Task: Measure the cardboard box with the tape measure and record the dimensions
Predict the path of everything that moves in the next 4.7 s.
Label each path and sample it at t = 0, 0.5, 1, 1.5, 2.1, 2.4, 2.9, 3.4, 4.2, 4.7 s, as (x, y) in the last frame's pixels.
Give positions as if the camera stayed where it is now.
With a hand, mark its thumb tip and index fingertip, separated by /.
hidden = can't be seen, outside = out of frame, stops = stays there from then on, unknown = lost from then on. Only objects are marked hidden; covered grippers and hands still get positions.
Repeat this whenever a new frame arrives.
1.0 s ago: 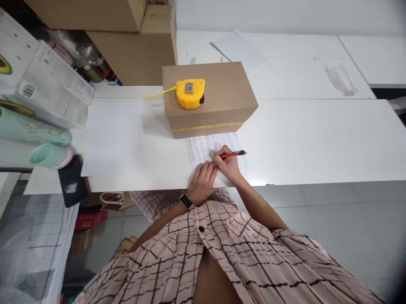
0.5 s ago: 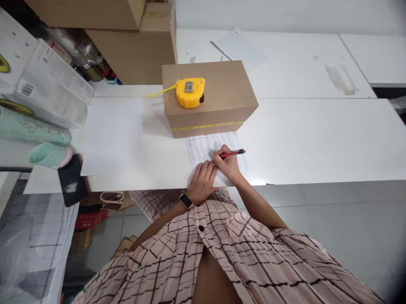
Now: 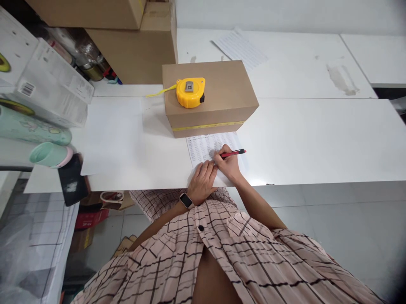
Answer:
yellow tape measure: (191, 92) (191, 92) (191, 92) (190, 92) (190, 89) (227, 178) (205, 192) (200, 180) (128, 90) (142, 88)
red and black pen: (231, 153) (231, 153) (243, 157) (250, 153) stops
left hand: (219, 185)/(216, 166) (219, 185)/(216, 165) (221, 186)/(217, 168) (199, 107)/(189, 83) (207, 103)/(198, 82) (243, 191)/(240, 174) (205, 180)/(213, 184) (211, 188)/(205, 172) (128, 72)/(122, 79) (147, 72)/(141, 78)
right hand: (215, 153)/(221, 158) (215, 153)/(221, 158) (228, 148)/(230, 151) (258, 150)/(249, 141) (260, 147)/(255, 140) (254, 168)/(237, 158) (211, 198)/(207, 182) (214, 179)/(210, 170) (249, 69)/(250, 76) (245, 73)/(235, 87)

